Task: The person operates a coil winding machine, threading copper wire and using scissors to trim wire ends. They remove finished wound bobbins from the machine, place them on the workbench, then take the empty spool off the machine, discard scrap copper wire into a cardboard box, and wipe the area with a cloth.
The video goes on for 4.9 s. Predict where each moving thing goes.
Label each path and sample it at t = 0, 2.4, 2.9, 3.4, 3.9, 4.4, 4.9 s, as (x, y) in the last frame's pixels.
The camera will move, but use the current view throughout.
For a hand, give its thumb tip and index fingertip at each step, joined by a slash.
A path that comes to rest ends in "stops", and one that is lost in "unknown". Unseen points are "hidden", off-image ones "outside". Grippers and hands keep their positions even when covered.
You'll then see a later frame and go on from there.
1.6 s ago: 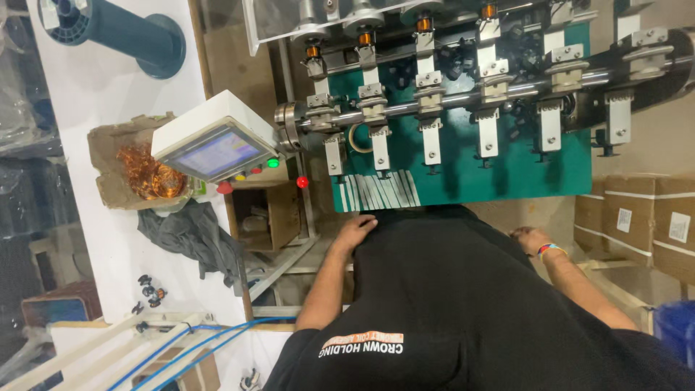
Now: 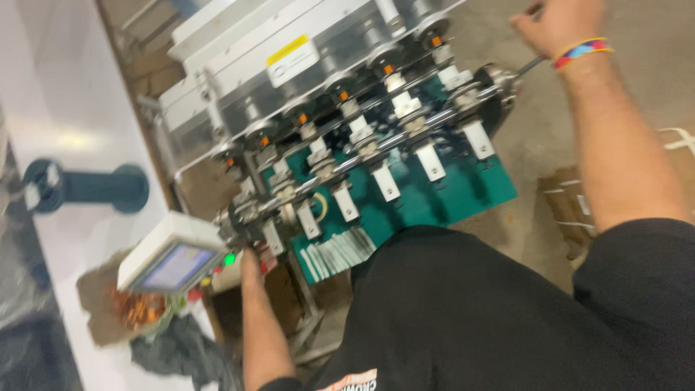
rotating shaft with six bobbin holders: (367, 154) hidden (370, 160) (363, 157) (308, 176) stops
left hand: (241, 228)/(269, 234) (245, 229)/(263, 236) (216, 256)/(247, 246) (227, 264)/(252, 242) (355, 306)/(362, 320) (226, 353)/(223, 353) (121, 282)/(82, 284)

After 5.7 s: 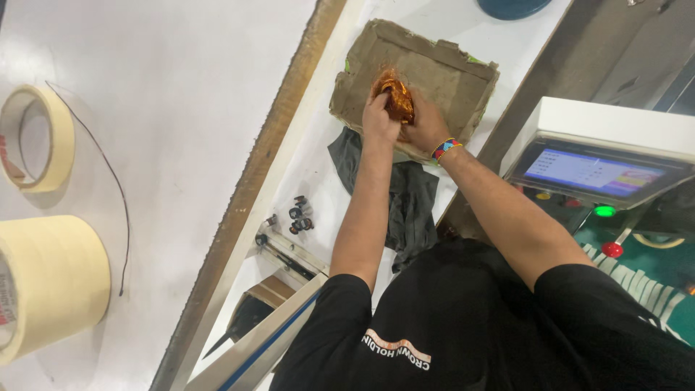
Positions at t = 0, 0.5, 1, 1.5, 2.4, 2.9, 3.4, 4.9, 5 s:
bundle of scrap copper wire: (395, 98) (403, 103) (364, 91) (318, 67) (369, 80) (393, 83) (402, 107) (424, 119) (429, 124)
shallow cardboard box: (417, 87) (417, 87) (417, 87) (417, 87) (417, 87) (417, 87) (417, 87) (404, 92) (406, 93)
left hand: (409, 87)/(386, 66) (419, 127)/(419, 97) (356, 72)/(359, 63) (305, 47)/(322, 48) (339, 46)/(356, 69) (376, 76)/(367, 58) (410, 115)/(378, 81) (416, 134)/(397, 97) (435, 144)/(425, 91)
right hand: (397, 119)/(400, 83) (408, 106)/(402, 90) (380, 113)/(377, 89) (370, 148)/(375, 156) (405, 85)/(403, 78) (450, 56)/(398, 61) (412, 63)/(402, 60) (442, 124)/(468, 113) (442, 128)/(457, 118)

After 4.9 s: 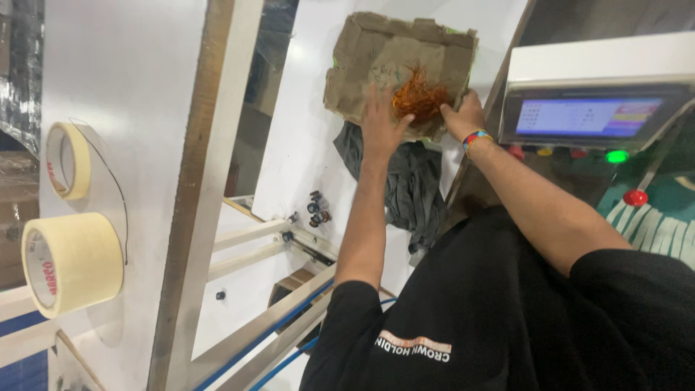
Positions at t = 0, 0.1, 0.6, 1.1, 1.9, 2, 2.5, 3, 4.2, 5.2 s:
bundle of scrap copper wire: (419, 98) (425, 102) (426, 78) (417, 77) (421, 92) (416, 84) (406, 84) stops
shallow cardboard box: (400, 76) (401, 77) (398, 82) (404, 82) (404, 82) (404, 82) (404, 82) (410, 89) outside outside
dark grey cloth: (408, 185) (408, 185) (408, 185) (408, 185) (408, 185) (408, 185) (408, 185) (408, 185) (391, 183) (389, 174)
left hand: (414, 114)/(388, 82) (435, 120)/(415, 70) (432, 68)/(425, 65) (401, 72)/(419, 58) (432, 72)/(426, 70) (415, 63)/(412, 71) (375, 58)/(367, 62) (382, 138)/(339, 126) (400, 168)/(381, 146) (404, 171)/(381, 150)
right hand: (439, 99)/(465, 83) (439, 103)/(455, 91) (440, 114)/(458, 102) (413, 65)/(434, 39) (421, 61)/(393, 83) (418, 67)/(398, 72) (419, 90)/(434, 51) (450, 92)/(495, 62) (660, 25)/outside outside

